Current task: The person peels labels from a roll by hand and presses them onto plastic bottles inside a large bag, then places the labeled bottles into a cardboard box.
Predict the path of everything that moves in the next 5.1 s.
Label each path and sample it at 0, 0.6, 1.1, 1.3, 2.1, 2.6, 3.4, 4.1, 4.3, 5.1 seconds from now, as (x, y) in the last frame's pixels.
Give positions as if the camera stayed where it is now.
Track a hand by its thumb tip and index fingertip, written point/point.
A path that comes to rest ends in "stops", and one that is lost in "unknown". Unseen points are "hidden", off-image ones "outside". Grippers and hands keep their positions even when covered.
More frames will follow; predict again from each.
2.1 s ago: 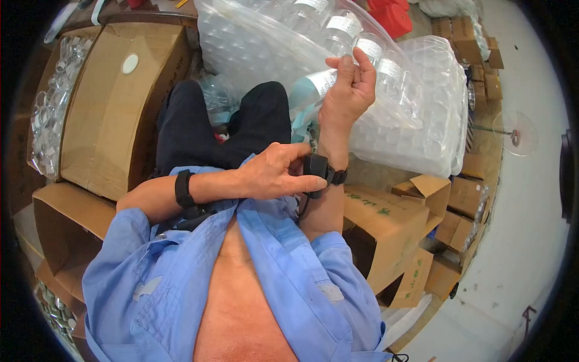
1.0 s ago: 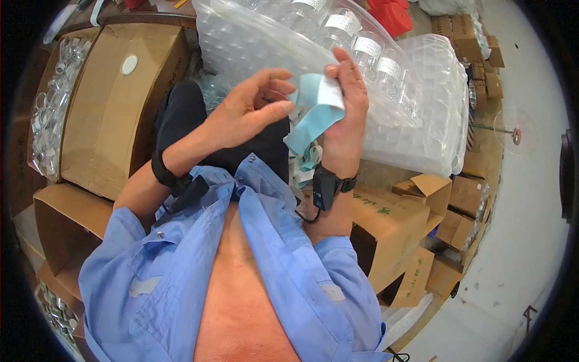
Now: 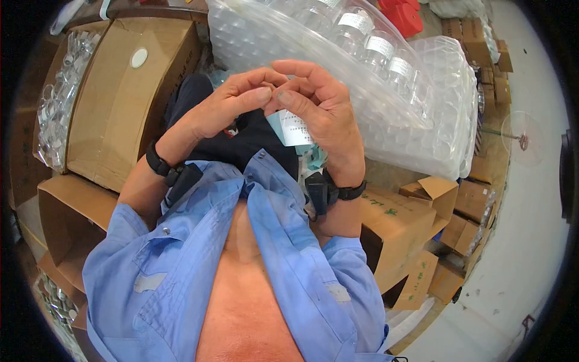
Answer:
light blue label backing strip: (288, 129) (299, 122) (321, 111) (339, 116) (344, 122) (374, 123) (376, 171) (377, 175) (378, 175) (387, 157)
white printed label: hidden (278, 113) (308, 103) (328, 107) (332, 119) (366, 83) hidden hidden hidden (420, 91)
left hand: (269, 93)/(286, 83) (265, 97)/(285, 67) (300, 83)/(312, 67) (317, 71)/(325, 56) (348, 113)/(353, 104) (378, 72)/(395, 65) (426, 76)/(443, 75) (430, 88)/(447, 82) (431, 92)/(447, 84) (423, 140)/(435, 130)
right hand: (281, 96)/(275, 68) (321, 120)/(322, 90) (342, 119)/(350, 92) (353, 117)/(361, 93) (349, 112)/(359, 92) (386, 138)/(397, 123) (385, 176)/(395, 163) (386, 179)/(394, 166) (386, 179)/(394, 166) (397, 166)/(406, 152)

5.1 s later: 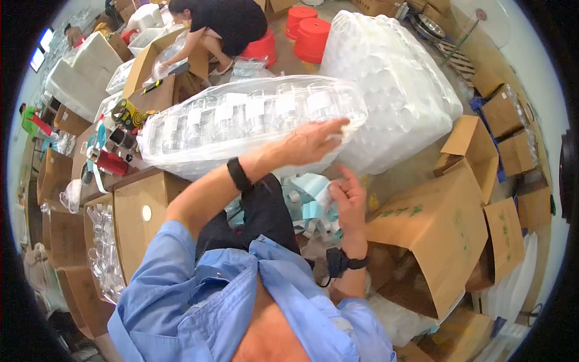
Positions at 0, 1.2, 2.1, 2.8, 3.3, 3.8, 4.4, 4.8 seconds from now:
light blue label backing strip: (318, 189) (309, 189) (341, 174) (355, 191) (356, 195) (345, 191) (357, 153) (349, 126)
white printed label: hidden (311, 181) (320, 150) hidden hidden (349, 91) (347, 94) (343, 94)
left hand: (336, 146)/(344, 123) (310, 187)/(313, 176) (312, 140)/(325, 127) (338, 83)/(347, 72) (350, 88)/(353, 72) (346, 97)/(348, 83) (337, 115)/(341, 98) (335, 114)/(340, 99)
right hand: (332, 189)/(337, 168) (315, 185)/(321, 157) (356, 186)/(366, 157) (369, 204)/(380, 177) (369, 208)/(381, 183) (358, 202)/(367, 176) (366, 123)/(367, 115) (351, 92)/(353, 101)

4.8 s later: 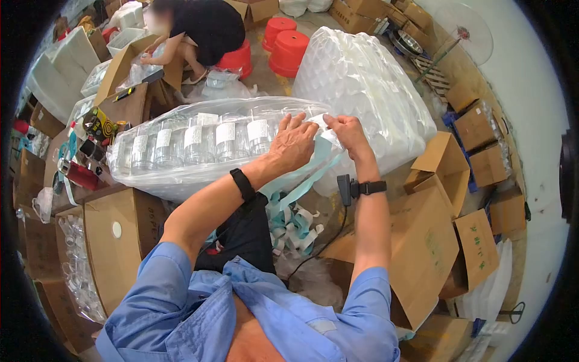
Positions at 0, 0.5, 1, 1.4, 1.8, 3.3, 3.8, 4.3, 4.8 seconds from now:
light blue label backing strip: (321, 154) (328, 158) (332, 164) (316, 178) (310, 180) (274, 177) (281, 173) (287, 170) (234, 211)
white printed label: (290, 126) (290, 126) (290, 126) (290, 126) (290, 126) (280, 120) hidden hidden hidden
white printed label: (318, 121) (322, 119) (321, 121) (319, 122) (318, 123) (294, 116) hidden hidden hidden
bunch of clear plastic bottles: (141, 152) (141, 152) (141, 152) (141, 152) (141, 152) (155, 130) (152, 129) (85, 239) (103, 341)
bunch of clear plastic bottles: (313, 133) (313, 133) (313, 133) (313, 133) (313, 133) (289, 112) (288, 108) (302, 102) (212, 109)
left hand: (308, 142)/(314, 126) (310, 144)/(319, 126) (310, 145)/(320, 127) (310, 152)/(318, 129) (178, 176)/(172, 162) (163, 159)/(146, 143) (153, 157)/(146, 141) (90, 251)/(80, 244) (112, 344)/(108, 344)
right hand: (326, 119)/(327, 128) (334, 123)/(338, 127) (341, 133)/(343, 123) (331, 150)/(335, 124) (320, 153)/(341, 136) (283, 146)/(287, 125) (281, 139)/(287, 125) (301, 127)/(311, 116) (212, 153)/(213, 131)

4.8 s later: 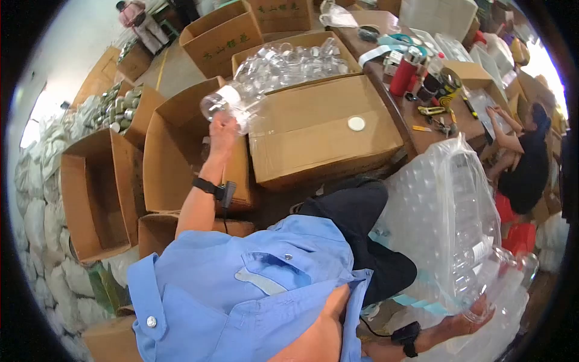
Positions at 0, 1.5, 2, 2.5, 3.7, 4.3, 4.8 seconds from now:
light blue label backing strip: (432, 308) (396, 257) (434, 280) (432, 282) (395, 276) (401, 243) (407, 263)
bunch of clear plastic bottles: (502, 276) (374, 196) (203, 117) hidden hidden hidden hidden
bunch of clear plastic bottles: (472, 264) (472, 264) (472, 264) (472, 264) (378, 129) hidden hidden
left hand: (231, 120)/(229, 113) (371, 192)/(381, 197) (193, 114)/(194, 106) (359, 171)/(373, 156) (372, 148)/(376, 136) (248, 129)/(245, 117) (418, 252)/(432, 245)
right hand: (480, 291)/(492, 288) (401, 237)/(416, 226) (456, 282)/(462, 288) (454, 279)/(463, 284) (413, 276)/(426, 271) (417, 232)/(426, 221) (430, 247)/(437, 236)

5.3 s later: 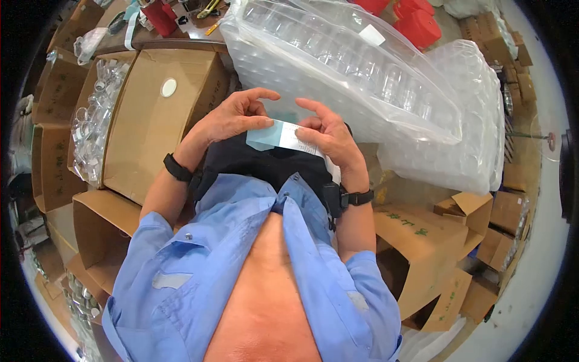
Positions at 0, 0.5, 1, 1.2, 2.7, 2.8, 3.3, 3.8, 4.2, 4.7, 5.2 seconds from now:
light blue label backing strip: (280, 136) (291, 127) (296, 148) (295, 147) (332, 156) (332, 156) (330, 156) (331, 157) (332, 157) (326, 157) (326, 153)
white printed label: (293, 137) (290, 125) (294, 149) (293, 148) hidden hidden hidden hidden hidden (278, 17) (284, 15)
left hand: (271, 123)/(280, 100) (268, 104)/(273, 82) (291, 139)/(296, 130) (287, 136)/(293, 129) (273, 2)/outside (274, 1)/outside outside (284, 1)/outside (297, 16)/outside (279, 28)/(280, 7) (285, 36)/(296, 20)
right hand: (300, 133)/(299, 104) (308, 135)/(309, 110) (298, 138)/(296, 112) (300, 140)/(297, 112) (338, 156)/(342, 132) (339, 155)/(342, 133) (337, 155)/(340, 133) (337, 155)/(341, 132) (339, 155)/(341, 133) (333, 153)/(336, 131) (334, 154)/(337, 131)

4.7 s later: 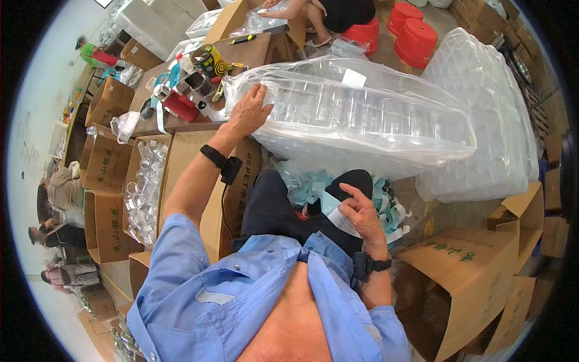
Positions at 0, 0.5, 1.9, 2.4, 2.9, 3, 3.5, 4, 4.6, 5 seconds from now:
light blue label backing strip: (336, 213) (333, 210) (315, 217) (316, 217) (334, 202) (335, 205) (340, 209) (345, 209) (342, 212) (336, 211)
white printed label: hidden (336, 218) hidden (309, 219) (280, 145) (268, 114) hidden hidden (298, 96) (293, 102)
left hand: (269, 105)/(264, 85) (277, 111)/(281, 92) (313, 220)/(316, 202) (310, 213)/(320, 204) (266, 137)/(273, 120) (263, 111)/(268, 93) (268, 86)/(275, 68) (276, 86)/(284, 68) (308, 113)/(305, 89) (333, 193)/(343, 166)
right hand: (341, 208)/(341, 187) (339, 209)/(340, 187) (314, 210)/(312, 185) (319, 212)/(314, 187) (349, 205)/(350, 180) (348, 207)/(350, 181) (356, 211)/(359, 186) (360, 212)/(363, 187) (356, 213)/(358, 188) (342, 204)/(344, 176)

